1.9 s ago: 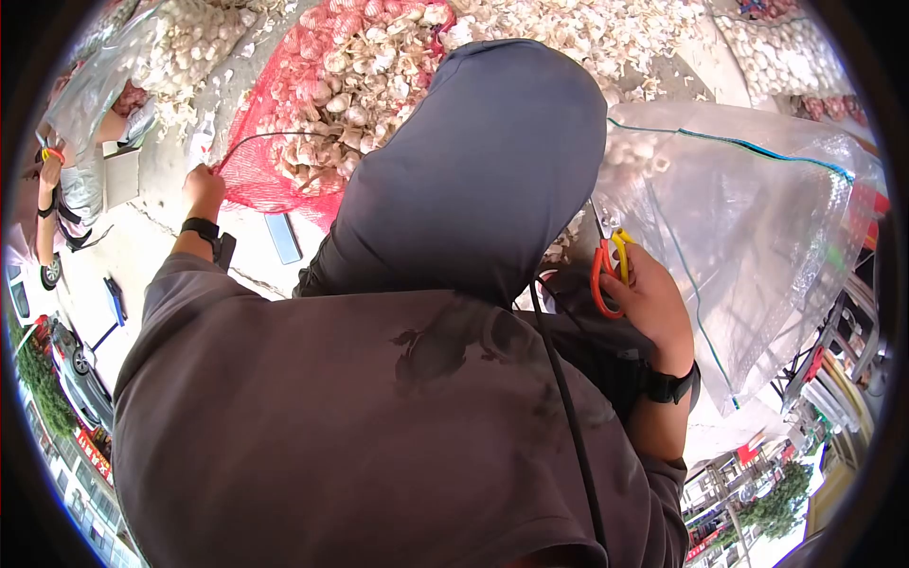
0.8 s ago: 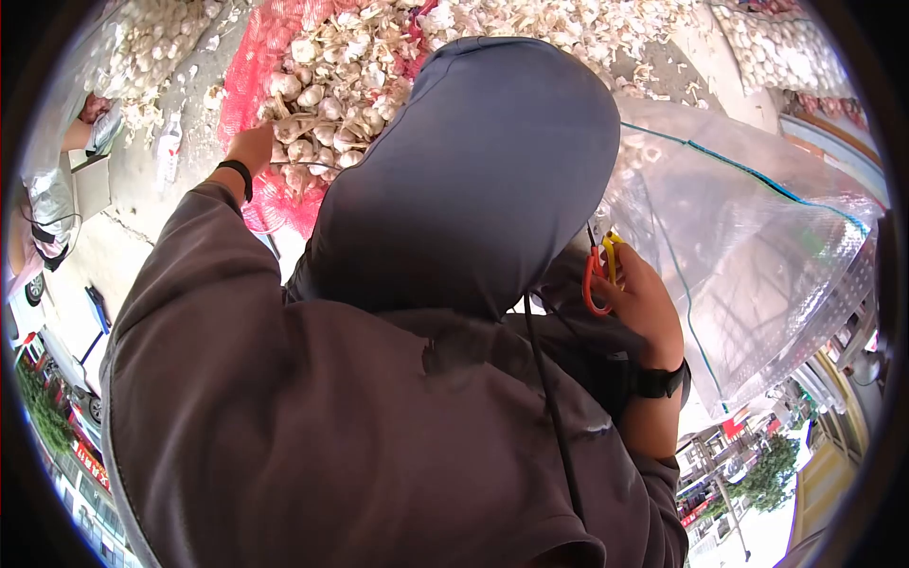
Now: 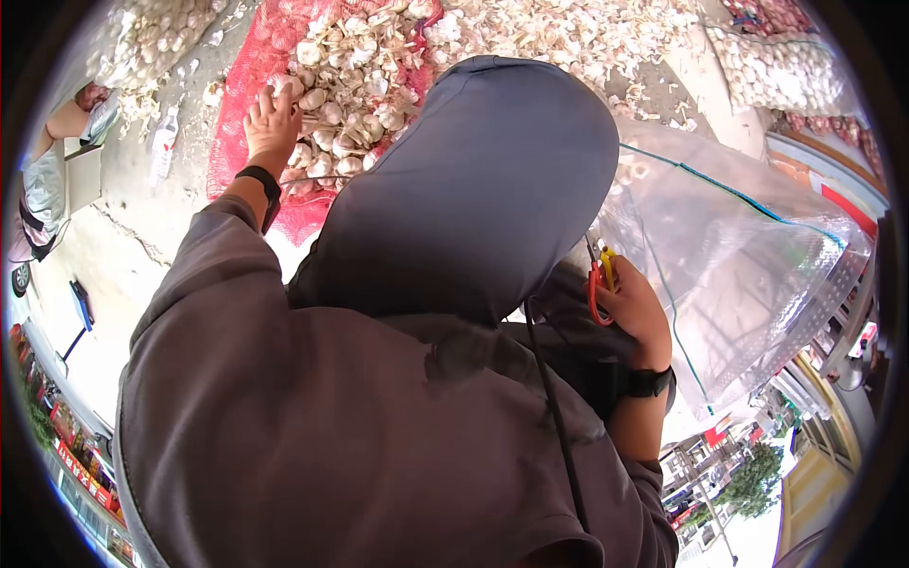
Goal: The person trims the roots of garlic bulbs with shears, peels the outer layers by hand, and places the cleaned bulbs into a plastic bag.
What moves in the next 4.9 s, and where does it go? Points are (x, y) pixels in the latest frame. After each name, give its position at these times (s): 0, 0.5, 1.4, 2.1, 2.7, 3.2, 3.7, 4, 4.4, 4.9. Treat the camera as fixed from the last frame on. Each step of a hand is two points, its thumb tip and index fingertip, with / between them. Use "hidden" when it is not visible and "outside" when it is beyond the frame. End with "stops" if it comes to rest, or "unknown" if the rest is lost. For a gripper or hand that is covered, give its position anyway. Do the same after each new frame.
orange and yellow shears: (596, 264) (624, 254) (711, 338) (709, 338) (722, 322) (716, 339) (737, 345) (665, 401) (595, 440) (651, 470)
white garlic bulb: hidden hidden (840, 193) (806, 242) (783, 288) (777, 278) (784, 296) (798, 274) (798, 296) (763, 342)
left hand: (297, 112)/(286, 86) (329, 96)/(328, 106) unknown
right hand: (593, 288)/(608, 277) (608, 274)/(628, 278) (676, 350)/(684, 331) (677, 356)/(707, 322) (684, 337)/(716, 323) (703, 357)/(678, 354) (720, 347)/(703, 349) (654, 432)/(680, 411) (584, 473)/(603, 459) (738, 401)/(722, 376)

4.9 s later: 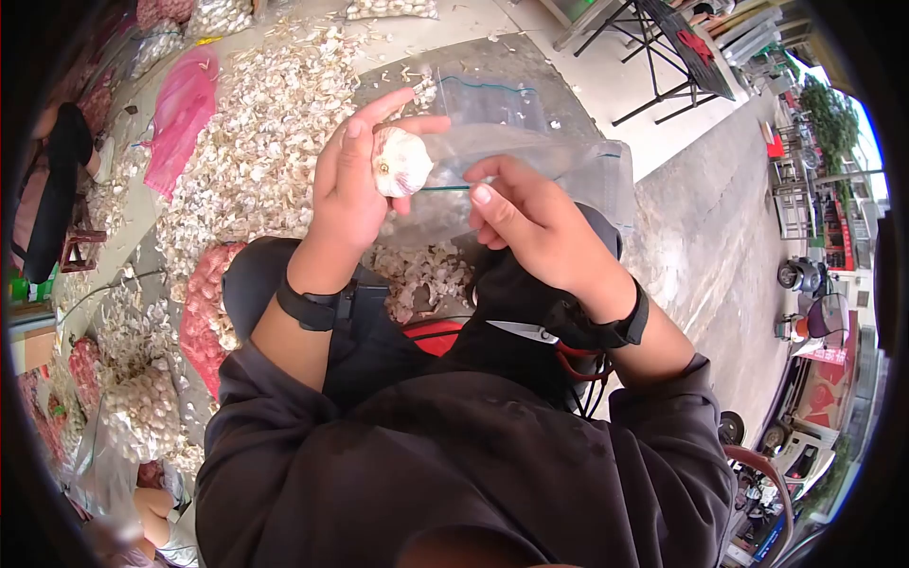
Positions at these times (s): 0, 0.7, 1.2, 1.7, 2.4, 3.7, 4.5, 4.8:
white garlic bulb: (401, 162) (446, 171) (430, 167) (437, 161) (451, 174) (558, 172) (592, 155) (503, 131)
left hand: (353, 111)/(413, 100) (426, 136)/(466, 130) (377, 131)/(402, 117) (392, 127)/(436, 139) (433, 135)/(433, 145) (504, 178)/(499, 139) (410, 113)/(414, 111) (407, 112)/(411, 109)
right hand: (472, 194)/(468, 199) (451, 148)/(430, 147) (457, 135)/(434, 145) (426, 171)/(434, 131) (431, 192)/(445, 140) (527, 173)/(542, 135) (581, 135)/(576, 133) (556, 137)/(523, 156)

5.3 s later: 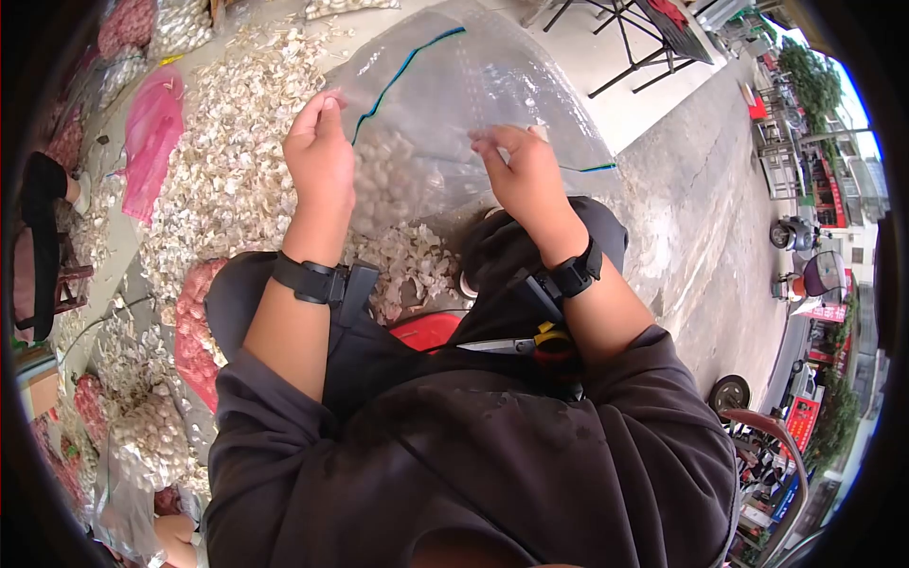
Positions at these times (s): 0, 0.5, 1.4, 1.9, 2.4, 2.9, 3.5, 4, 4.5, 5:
orange and yellow shears: (525, 346) (502, 340) (534, 313) (540, 261) (456, 208) (384, 162) (387, 155) (399, 172) (404, 184) (399, 167)
clear plastic zip bag with garlic: (454, 128) (450, 151) stops
white garlic bulb: hidden hidden hidden hidden (155, 306) (267, 140) (288, 139) (295, 145) (299, 143) (310, 143)
left hand: (330, 102)/(338, 93) (128, 203)/(134, 192) (267, 369)/(258, 364) (259, 362)/(248, 365) (152, 297)/(148, 285) (240, 150)/(270, 102) (247, 138)/(301, 106) (251, 134)/(313, 114) (263, 126)/(318, 112) (282, 129)/(319, 116)
right hand: (472, 162)/(476, 139) (522, 351)/(525, 338) (545, 338)/(556, 313) (547, 295)/(531, 275) (430, 281)/(435, 185) (399, 215)/(402, 121) (394, 202)/(398, 122) (406, 207)/(401, 137) (403, 204)/(409, 160) (384, 190)/(397, 153)

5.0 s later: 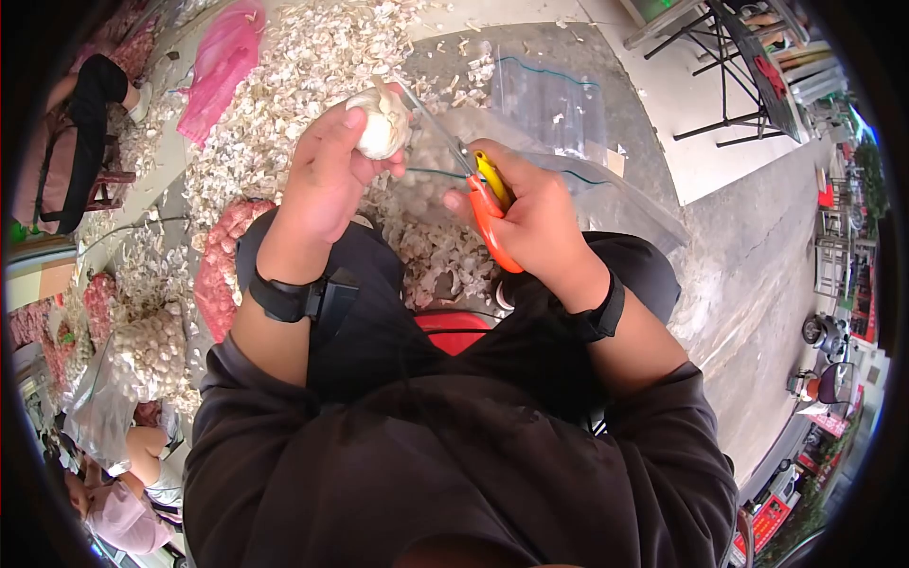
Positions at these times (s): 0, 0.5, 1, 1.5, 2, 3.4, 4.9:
orange and yellow shears: (470, 173) (475, 165) (616, 248) (613, 327) stops
clear plastic zip bag with garlic: (528, 182) (528, 182) (528, 182) (528, 182) (528, 182) (528, 182) (546, 200)
white garlic bulb: (378, 125) (391, 143) (345, 120) (381, 160) (483, 205) (469, 197) (427, 173)
left hand: (348, 104)/(395, 96) (381, 136)/(401, 89) (371, 119)/(358, 83) (360, 152)/(398, 104) (437, 187)/(477, 137) (496, 217)/(491, 164) (461, 170)/(437, 140)
right hand: (448, 199)/(472, 160) (447, 204)/(475, 159) (596, 295)/(631, 246) (603, 355)/(626, 337) (468, 197)/(455, 183) (517, 183)/(467, 135) (455, 224)/(458, 193)

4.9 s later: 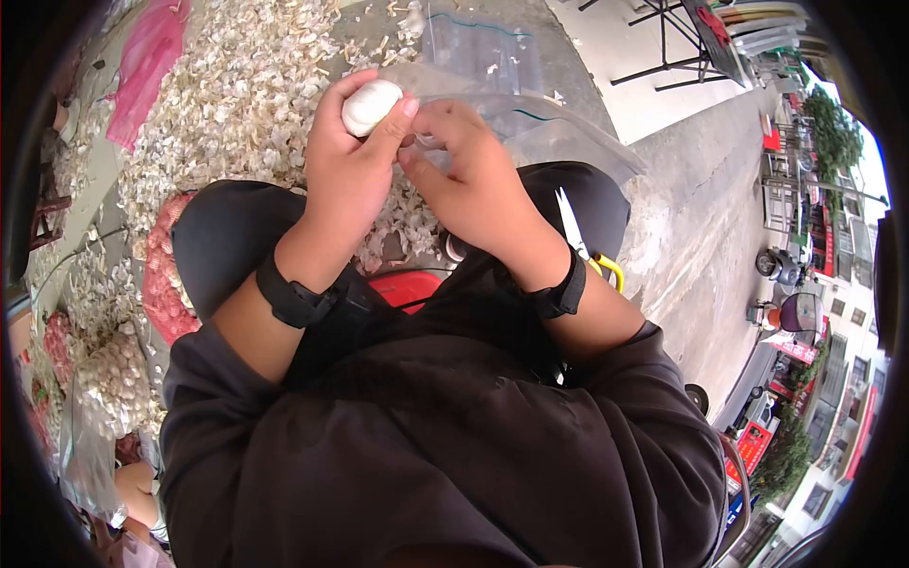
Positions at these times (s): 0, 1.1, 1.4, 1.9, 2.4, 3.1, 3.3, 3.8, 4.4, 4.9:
orange and yellow shears: (582, 253) (582, 253) (582, 253) (582, 253) (582, 253) (582, 253) (582, 253) (595, 250) (574, 254) (530, 253)
clear plastic zip bag with garlic: (497, 131) (480, 132) (480, 123) (427, 116) (475, 100) (467, 112) (478, 110) (444, 119) stops
white garlic bulb: (372, 109) hidden hidden hidden (609, 55) hidden hidden hidden hidden hidden
left hand: (410, 100)/(380, 77) (444, 174)/(457, 153) (446, 169)/(459, 140) (506, 163)/(490, 133) (461, 125)/(457, 148) (475, 187)/(463, 206) (457, 180)/(434, 208) (153, 249)/(153, 242) (255, 319)/(237, 311) (252, 328)/(247, 331)
right hand: (406, 158)/(407, 125) (634, 195)/(619, 166) (629, 166)/(602, 146) (514, 140)/(518, 125) (601, 39)/(606, 31) (499, 152)/(485, 117) (540, 235)/(554, 240) (580, 304)/(589, 275) (571, 309)/(569, 257) (538, 310)/(521, 252)

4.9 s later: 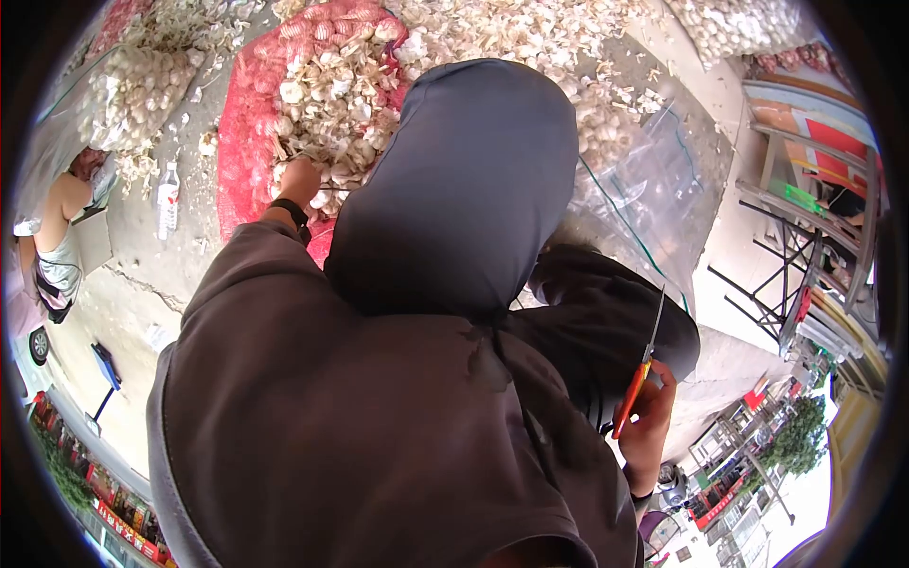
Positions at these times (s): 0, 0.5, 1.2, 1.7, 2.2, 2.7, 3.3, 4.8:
orange and yellow shears: (645, 364) (664, 331) (673, 261) (659, 239) (709, 365) (619, 399) (617, 385) (617, 385)
white garlic bulb: hidden (362, 63) (756, 194) (722, 176) (717, 176) (736, 211) (705, 323) (697, 296)
left hand: (316, 173)/(308, 170) (336, 37)/(356, 40) (749, 223)/(781, 159) (716, 202)/(754, 106) (744, 144)/(730, 146) (749, 231)/(740, 196) (725, 300)/(708, 303) (694, 330)/(711, 280)
right hand: (622, 402)/(652, 364) (645, 370)/(689, 324) (650, 330)/(713, 267) (655, 287)/(675, 246) (695, 380)/(733, 363) (617, 428)/(641, 417) (702, 338)/(708, 320) (721, 303)/(715, 284)

